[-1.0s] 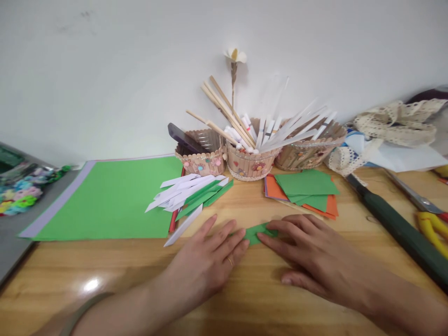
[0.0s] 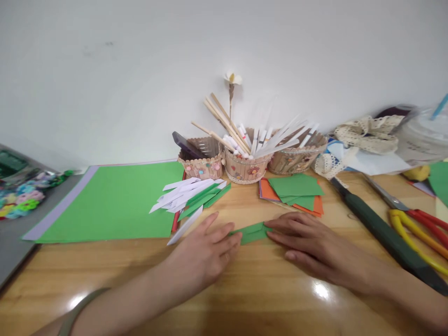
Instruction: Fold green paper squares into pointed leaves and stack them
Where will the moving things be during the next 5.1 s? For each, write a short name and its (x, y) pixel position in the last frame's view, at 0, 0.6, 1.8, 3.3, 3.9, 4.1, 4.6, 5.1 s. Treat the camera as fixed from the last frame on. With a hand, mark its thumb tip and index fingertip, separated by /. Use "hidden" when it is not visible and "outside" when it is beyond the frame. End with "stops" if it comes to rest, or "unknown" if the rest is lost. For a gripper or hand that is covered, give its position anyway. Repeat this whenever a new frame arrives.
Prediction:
folded green paper leaf: (251, 233) (250, 234) (252, 230) (252, 237) (259, 230) (258, 227) (257, 225) (254, 219)
left hand: (233, 255)/(240, 245) (240, 244)/(239, 243) (232, 232)/(249, 234) (254, 243)/(259, 245) (245, 231)/(241, 244) (241, 226)/(242, 240) (243, 226)/(242, 236) (245, 218)/(246, 226)
right hand: (286, 253)/(266, 235) (269, 242)/(258, 241) (268, 223)/(262, 230) (265, 245)/(260, 246) (277, 237)/(284, 251) (282, 237)/(279, 240) (275, 227)/(279, 236) (273, 222)/(276, 232)

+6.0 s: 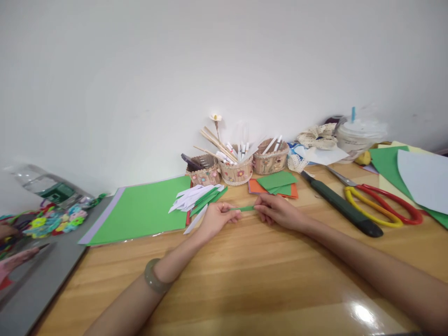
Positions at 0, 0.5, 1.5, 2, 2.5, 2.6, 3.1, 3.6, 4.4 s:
folded green paper leaf: (244, 209) (243, 210) (218, 196) (227, 197) (227, 197) (229, 191) (220, 195) stops
small green paper sheet: hidden hidden hidden (275, 186) (271, 186) (268, 188) (247, 214) (245, 214) (246, 225)
left hand: (243, 209)/(240, 215) (234, 212)/(238, 213) (201, 212)/(206, 219) (206, 216)/(208, 216) (211, 208)/(214, 213) (225, 214)/(229, 211) (244, 225)/(243, 220) (234, 222)/(239, 229) (231, 228)/(234, 235)
right hand: (253, 206)/(259, 212) (250, 209)/(260, 213) (283, 186)/(279, 179) (285, 188)/(278, 191) (281, 192)/(275, 189) (282, 196)/(272, 191) (252, 226)/(248, 227) (258, 215)/(256, 222) (256, 217)/(262, 226)

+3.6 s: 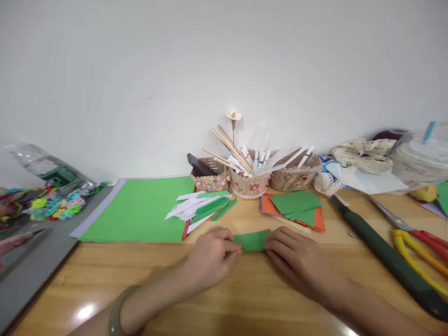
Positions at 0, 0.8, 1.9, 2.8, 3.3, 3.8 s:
small green paper sheet: (252, 242) (252, 257) stops
left hand: (238, 249)/(242, 258) (233, 257)/(236, 265) (231, 257)/(232, 262) stops
right hand: (270, 251)/(265, 256) (266, 251)/(272, 261) (267, 252)/(274, 259) stops

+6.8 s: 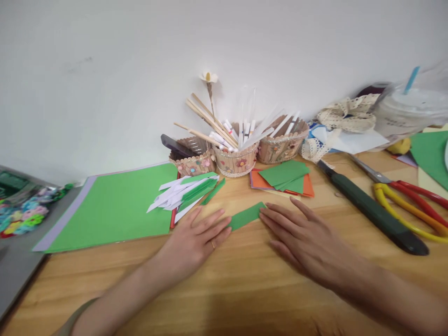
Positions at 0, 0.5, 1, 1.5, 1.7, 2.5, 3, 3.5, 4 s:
small green paper sheet: (244, 217) (246, 216) (244, 218) (247, 218) (252, 216) (252, 222) (250, 219) stops
left hand: (218, 243)/(232, 231) (236, 231)/(248, 220) (218, 239)/(229, 233) (221, 231)/(230, 230) (248, 225)/(245, 204) (246, 217)/(247, 218) (245, 240)/(246, 237) (238, 246)/(241, 246) (236, 251)/(239, 258)
right hand: (270, 239)/(261, 218) (266, 240)/(263, 220) (268, 239)/(264, 216) (273, 238)/(270, 217) (272, 238)/(268, 217) (278, 233)/(255, 223) (263, 232)/(264, 237) (258, 243)/(257, 245) (255, 233)/(257, 243)

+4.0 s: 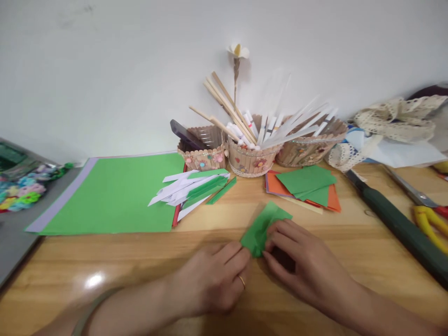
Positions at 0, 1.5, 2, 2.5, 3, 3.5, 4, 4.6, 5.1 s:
small green paper sheet: (263, 229) (264, 242) (263, 245) (265, 246) (279, 259) (285, 278) stops
left hand: (246, 267)/(246, 271) (244, 255)/(251, 243) (244, 259)/(253, 247) (248, 271)/(253, 252) (248, 267)/(254, 255) (240, 256)/(257, 247) (241, 253)/(256, 241) (245, 258)/(259, 243) (239, 251)/(260, 242)
right hand: (268, 246)/(270, 258) (272, 271)/(262, 267) (272, 261)/(260, 257) (277, 267)/(259, 261) (275, 239)/(264, 231) (273, 238)/(270, 238) (274, 247)/(267, 245) (279, 253)/(266, 249) (277, 251)/(264, 245)

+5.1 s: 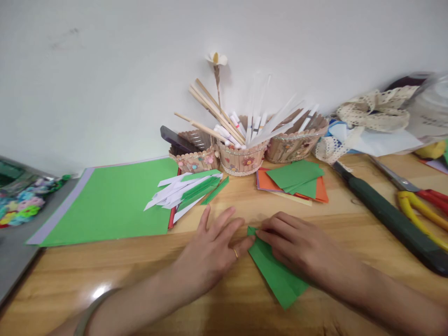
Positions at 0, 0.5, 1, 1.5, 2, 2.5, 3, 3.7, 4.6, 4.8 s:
small green paper sheet: (278, 270) (275, 270) (276, 270) (258, 222) (258, 220) (256, 219) (256, 219) (256, 243) (270, 254) (270, 257)
left hand: (234, 247)/(253, 237) (238, 248)/(253, 238) (237, 248)/(253, 239) (242, 259)/(255, 250) (244, 260)/(252, 250) (248, 253)/(251, 250) (251, 254)/(254, 249) (242, 250)/(250, 238) (234, 244)/(251, 238) (235, 245)/(251, 236)
right hand: (268, 243)/(257, 240) (277, 246)/(253, 237) (307, 255)/(287, 256) (272, 238)/(263, 242) (268, 237)/(264, 243) (266, 232)/(270, 240) (268, 232)/(264, 236) (259, 260)/(254, 256) (262, 225)/(262, 224) (262, 227)/(262, 231)

